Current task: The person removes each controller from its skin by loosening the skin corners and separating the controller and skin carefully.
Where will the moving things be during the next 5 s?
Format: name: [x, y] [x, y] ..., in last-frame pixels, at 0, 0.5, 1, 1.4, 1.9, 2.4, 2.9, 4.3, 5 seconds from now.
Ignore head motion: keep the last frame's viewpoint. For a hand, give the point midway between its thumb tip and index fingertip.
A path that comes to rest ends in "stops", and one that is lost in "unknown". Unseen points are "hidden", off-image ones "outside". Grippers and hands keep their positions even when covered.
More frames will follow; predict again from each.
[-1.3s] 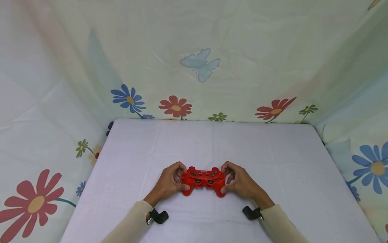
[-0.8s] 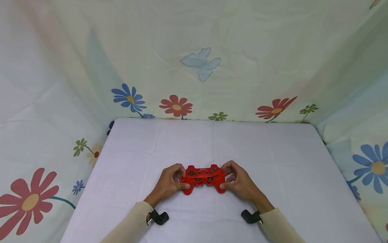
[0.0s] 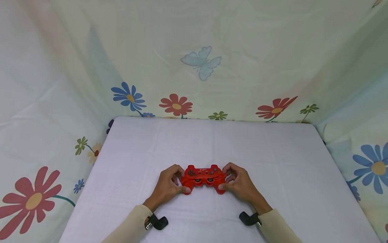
red game controller: [203, 175] [203, 174] [202, 173] [203, 172] [203, 174] [203, 172] [203, 168] stops

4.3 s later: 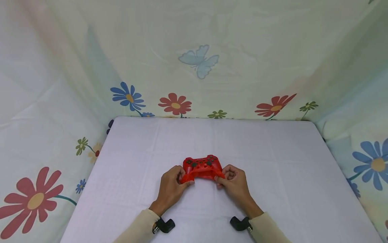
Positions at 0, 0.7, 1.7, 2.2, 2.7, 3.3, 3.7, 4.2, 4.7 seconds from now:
red silicone controller skin: [202, 174] [199, 180] [198, 181] stops
left hand: [198, 181] [196, 183] [203, 169] [203, 169] [203, 169] stops
right hand: [226, 176] [223, 183] [206, 173] [208, 173] [208, 175] [207, 171] [209, 171] [205, 170] [204, 166]

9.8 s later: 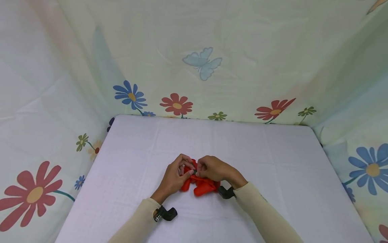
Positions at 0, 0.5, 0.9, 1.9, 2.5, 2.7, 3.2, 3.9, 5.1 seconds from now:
red game controller: [200, 171] [200, 171] [200, 170] [201, 172] [203, 176] [202, 174] [201, 175] [202, 177] [206, 180]
left hand: [201, 166] [202, 167] [201, 167] [201, 166] [203, 175] [202, 173] [199, 170] [195, 180] [193, 183]
right hand: [207, 175] [207, 171] [204, 168] [205, 167] [207, 170] [207, 168] [204, 166] [207, 167] [220, 176]

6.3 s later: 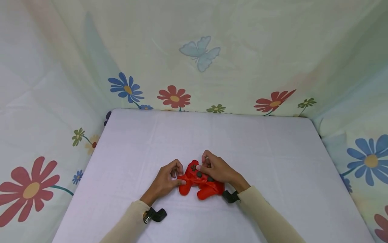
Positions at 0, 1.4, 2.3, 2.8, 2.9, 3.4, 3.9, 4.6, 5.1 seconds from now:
red game controller: [204, 175] [208, 169] [208, 157] [208, 158] [208, 158] [207, 158] [206, 158] stops
red silicone controller skin: [198, 184] [200, 177] [202, 169] [203, 169] [203, 169] [204, 173] [202, 173] [202, 175] [202, 177]
left hand: [193, 177] [194, 168] [196, 166] [210, 161] [212, 161] [215, 162] [214, 162] [215, 161] [216, 158]
right hand: [209, 166] [214, 158] [224, 151] [226, 160] [226, 163] [225, 167] [223, 162] [217, 165] [215, 165]

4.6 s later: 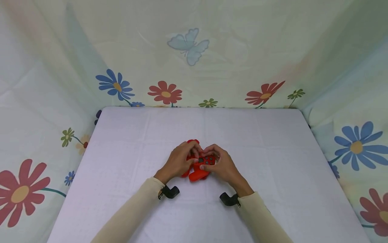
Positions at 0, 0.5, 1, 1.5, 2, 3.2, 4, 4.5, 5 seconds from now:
red game controller: [199, 156] [198, 156] [194, 154] [196, 155] [194, 154] [211, 148] stops
red silicone controller skin: [195, 170] [196, 172] [196, 174] [193, 171] [191, 167] [186, 166] [186, 165] [189, 166] [190, 166]
left hand: [208, 155] [209, 152] [211, 160] [202, 160] [187, 157] [178, 161] [178, 160] [180, 165] [182, 164]
right hand: [210, 160] [209, 159] [207, 159] [208, 159] [213, 155] [214, 165] [212, 168] [215, 167] [216, 166]

